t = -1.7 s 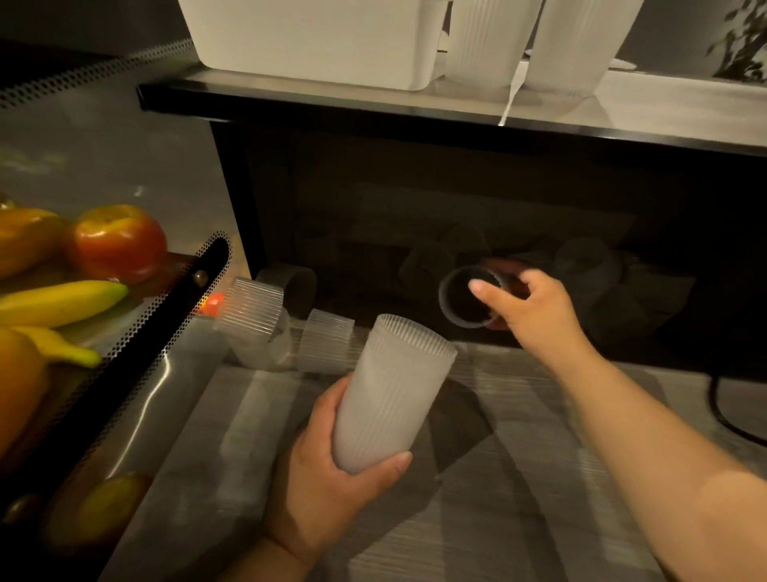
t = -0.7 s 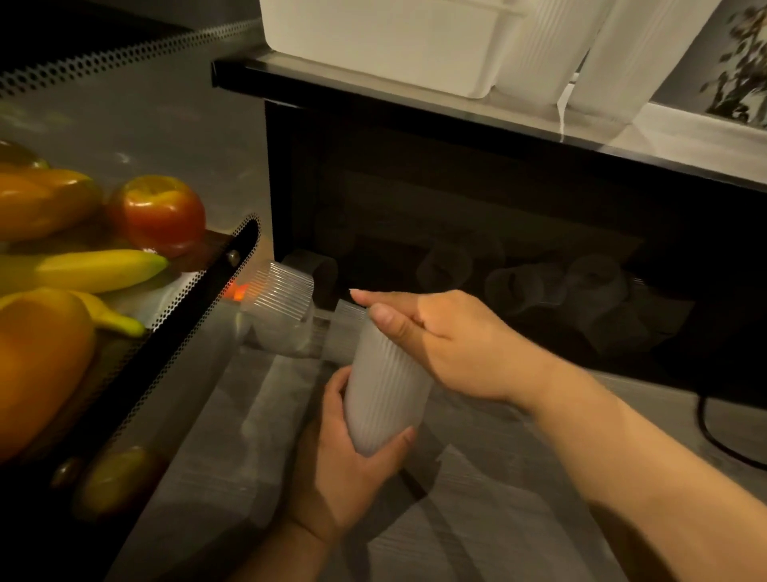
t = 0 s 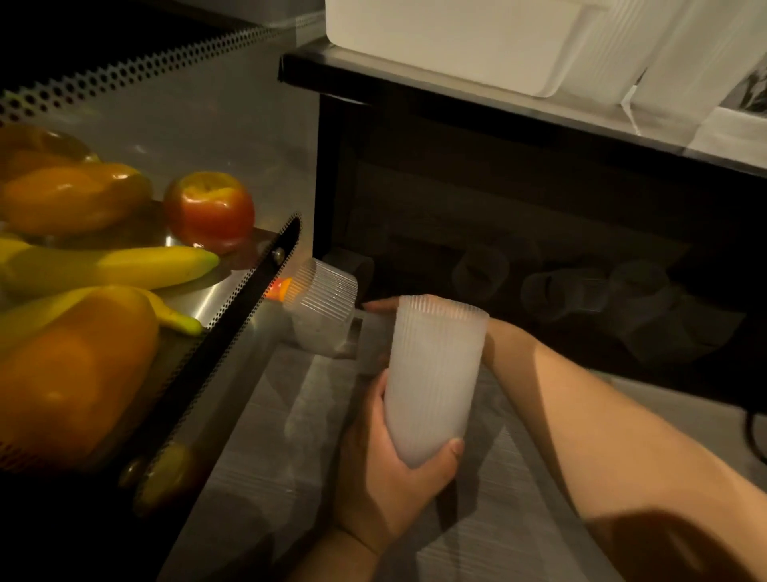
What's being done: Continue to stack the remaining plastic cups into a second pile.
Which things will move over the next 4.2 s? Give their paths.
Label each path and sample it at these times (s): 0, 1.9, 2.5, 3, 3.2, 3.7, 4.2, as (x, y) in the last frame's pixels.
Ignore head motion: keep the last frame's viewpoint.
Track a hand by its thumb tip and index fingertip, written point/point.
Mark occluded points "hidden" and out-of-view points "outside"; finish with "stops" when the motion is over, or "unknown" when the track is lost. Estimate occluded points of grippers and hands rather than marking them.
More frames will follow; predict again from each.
stack of ribbed plastic cups: (433, 378) (400, 369) (449, 360) (280, 338) (272, 341) (336, 368) (348, 355)
clear ribbed plastic cup: (321, 292) (356, 263) (504, 278) hidden hidden hidden hidden
clear ribbed plastic cup: (319, 329) (319, 329) (319, 329) (349, 333) (369, 321) (439, 275) (385, 299)
left hand: (467, 457)/(400, 368) (442, 434)/(378, 356) (460, 464)/(402, 352) (321, 426)/(235, 335) (305, 421)/(224, 338) (350, 450)/(295, 358) (367, 430)/(302, 340)
right hand: (403, 327)/(392, 319) (357, 265)/(369, 244) (450, 248)/(412, 222) (330, 335)/(326, 299) (336, 345)/(335, 329) (463, 259)/(440, 221) (412, 267)/(362, 260)

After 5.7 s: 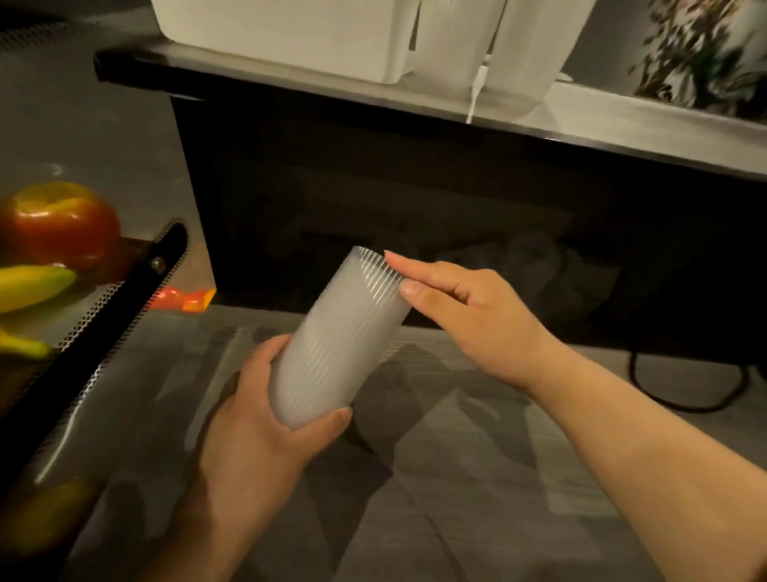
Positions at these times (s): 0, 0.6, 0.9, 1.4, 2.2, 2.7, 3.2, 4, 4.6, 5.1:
stack of ribbed plastic cups: (339, 340) (408, 314) (429, 314) (454, 324) (488, 341) (458, 338) (395, 324) (409, 347) (353, 331) (356, 339)
clear ribbed plastic cup: hidden hidden hidden (581, 311) (580, 269) (544, 263) hidden hidden hidden hidden
clear ribbed plastic cup: hidden (601, 289) (601, 289) (601, 289) (601, 289) (601, 289) (601, 289) (483, 260) hidden hidden
left hand: (346, 417)/(295, 333) (408, 379)/(367, 307) (429, 374)/(391, 305) (452, 381)/(415, 307) (483, 417)/(454, 322) (451, 420)/(429, 324) (397, 394)/(354, 322) (398, 456)/(358, 343) (349, 420)/(316, 333) (339, 420)/(311, 328)
right hand: (402, 283)/(382, 247) (594, 310)/(603, 311) (576, 289)/(588, 255) (581, 319)/(604, 322) (610, 275)/(608, 224) (576, 265)/(560, 224) (440, 396)/(462, 331) (488, 266)/(481, 265) (467, 287)/(482, 295) (474, 268)/(482, 267)

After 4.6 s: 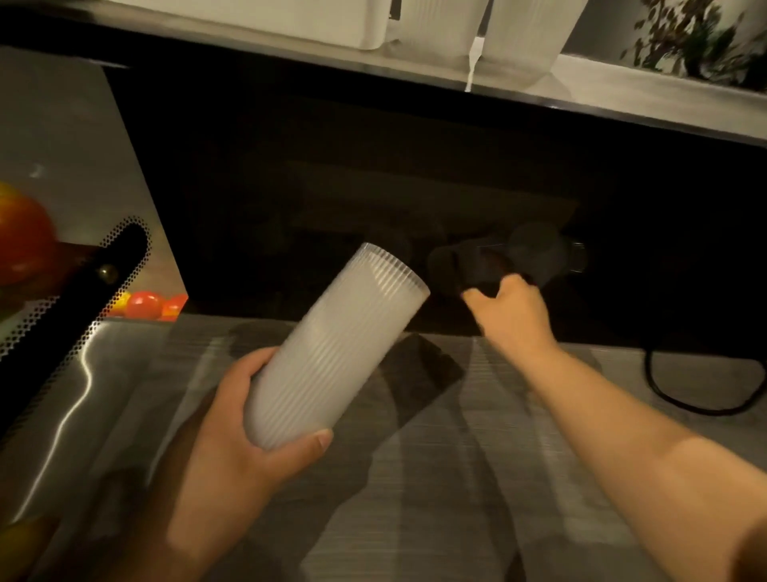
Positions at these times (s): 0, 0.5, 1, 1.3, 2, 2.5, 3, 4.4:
stack of ribbed plastic cups: (336, 348) (340, 354) (373, 360) (401, 360) (450, 366) (434, 313) (450, 338) (437, 322)
clear ribbed plastic cup: (455, 269) (456, 264) (497, 291) (530, 281) (516, 325) hidden hidden hidden
clear ribbed plastic cup: (536, 252) (536, 252) (536, 252) (536, 252) (536, 252) (532, 254) (577, 263) hidden
left hand: (331, 458)/(291, 351) (322, 453)/(287, 344) (354, 480)/(321, 347) (375, 485)/(347, 341) (427, 460)/(408, 343) (421, 396)/(388, 310) (426, 410)/(388, 328) (421, 398)/(381, 328)
right hand: (466, 287)/(483, 295) (473, 265)/(482, 263) (465, 303)/(452, 285) (507, 280)/(486, 258) (481, 337)/(471, 296) (511, 258)/(554, 216) (594, 248)/(561, 246) (527, 277)/(530, 265)

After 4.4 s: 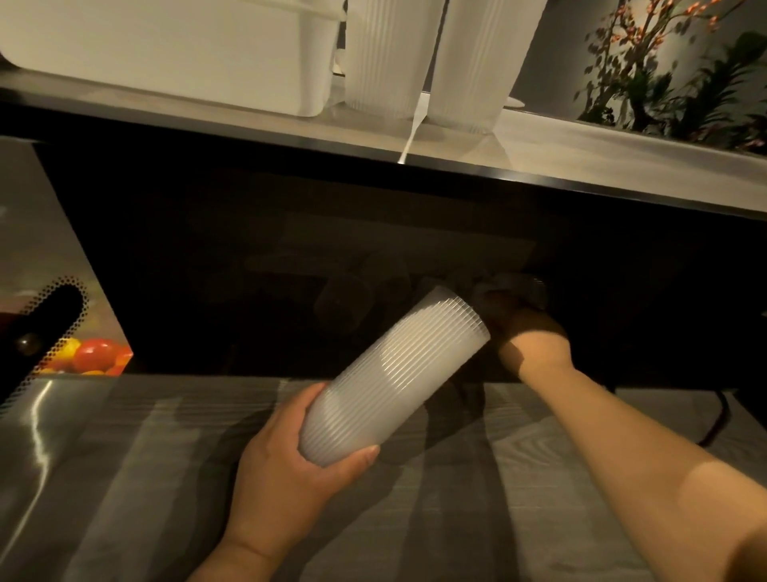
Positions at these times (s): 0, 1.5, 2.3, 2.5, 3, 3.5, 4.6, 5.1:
stack of ribbed plastic cups: (393, 377) (394, 366) (395, 368) (398, 374) (441, 519) outside (327, 493) (293, 373)
clear ribbed plastic cup: hidden hidden (534, 322) (559, 338) (659, 391) (644, 433) (513, 348) hidden
left hand: (375, 464)/(336, 385) (375, 465)/(343, 382) (378, 456)/(345, 393) (379, 459)/(344, 389) outside/(347, 521) outside/(225, 581) outside/(230, 516) (275, 501)/(224, 416)
right hand: (488, 318)/(491, 306) (508, 291)/(544, 269) (534, 310)/(541, 296) (568, 324)/(561, 307) (657, 410)/(636, 321) (610, 476)/(557, 394) (536, 336)/(527, 283) (476, 307)/(470, 302)

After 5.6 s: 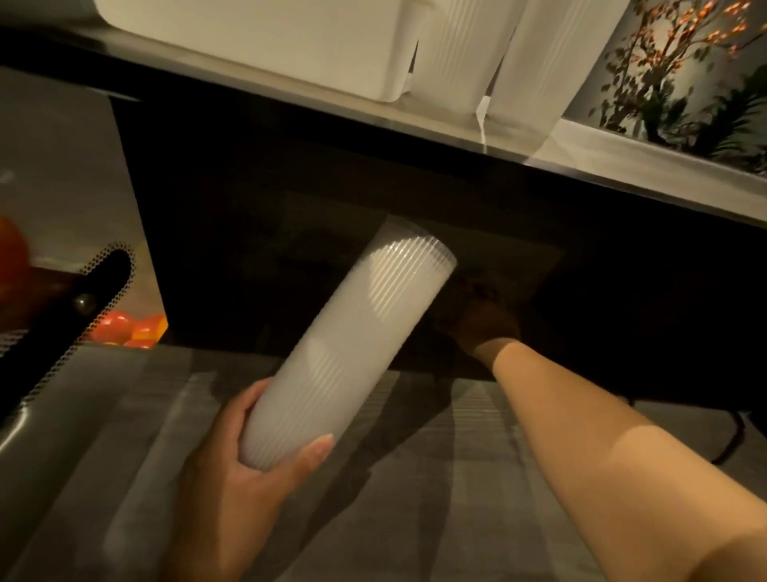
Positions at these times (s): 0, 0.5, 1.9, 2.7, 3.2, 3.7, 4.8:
stack of ribbed plastic cups: (348, 344) (373, 363) (407, 385) (382, 360) (377, 367) (391, 376) (382, 360)
clear ribbed plastic cup: (477, 300) (552, 266) (494, 318) hidden hidden hidden hidden
clear ribbed plastic cup: hidden hidden hidden hidden (508, 290) (492, 302) (466, 269)
left hand: (327, 465)/(281, 385) (338, 473)/(298, 388) (362, 491)/(328, 393) (347, 468)/(302, 385) (341, 460)/(302, 389) (355, 467)/(314, 388) (338, 458)/(306, 388)
right hand: (436, 317)/(459, 283) (578, 230)/(545, 236) (480, 282)/(474, 295) (452, 301)/(468, 277) (519, 275)/(518, 264) (489, 280)/(480, 283) (478, 221)/(459, 233)

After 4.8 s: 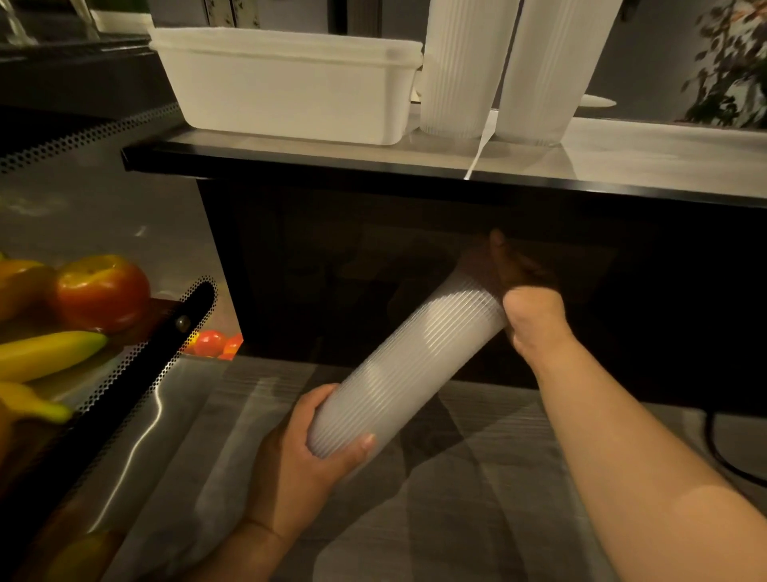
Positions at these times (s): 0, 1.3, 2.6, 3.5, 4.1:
stack of ribbed plastic cups: (406, 364) (381, 363) (397, 356) (421, 371) (417, 369)
left hand: (368, 448)/(341, 388) (337, 422)/(335, 395) (376, 461)/(343, 385) (386, 477)/(347, 376) (384, 473)/(346, 374)
right hand: (485, 234)/(476, 245) (455, 224)/(416, 271) (541, 259)/(540, 247) (558, 261)/(544, 273) (546, 258)/(526, 239)

